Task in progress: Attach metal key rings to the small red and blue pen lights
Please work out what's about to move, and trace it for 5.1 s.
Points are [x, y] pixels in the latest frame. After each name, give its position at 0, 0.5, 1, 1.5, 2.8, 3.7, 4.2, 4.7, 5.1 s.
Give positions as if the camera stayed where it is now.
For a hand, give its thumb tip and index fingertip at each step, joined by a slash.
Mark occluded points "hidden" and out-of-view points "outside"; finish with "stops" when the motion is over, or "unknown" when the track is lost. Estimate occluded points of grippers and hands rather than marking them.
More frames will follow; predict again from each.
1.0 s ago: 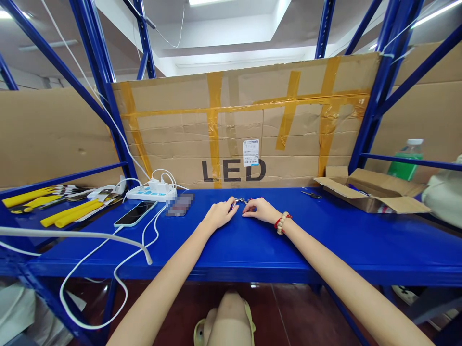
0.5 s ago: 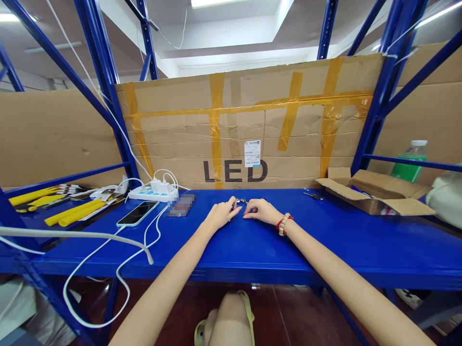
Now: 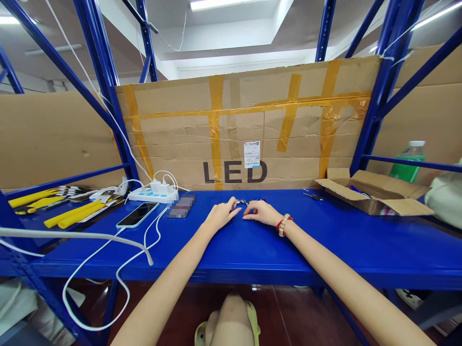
small blue pen light: hidden [233, 210] [231, 209] [232, 211] [239, 205] [239, 204] [241, 206] [244, 212] [242, 211]
left hand: [240, 209]/[235, 208] [235, 212]/[236, 207] [232, 212]/[234, 208] [235, 211]/[235, 210] [241, 208]/[240, 208] [241, 208]/[240, 208] [242, 209]/[243, 205] [244, 214]/[245, 212] [244, 213]/[244, 213]
right hand: [243, 217]/[244, 217] [243, 217]/[244, 217] [244, 217]/[245, 216] [244, 217]/[246, 215] [243, 202]/[241, 200] [242, 203]/[243, 194] [244, 205]/[242, 198] [245, 211]/[248, 215] [244, 209]/[247, 217]

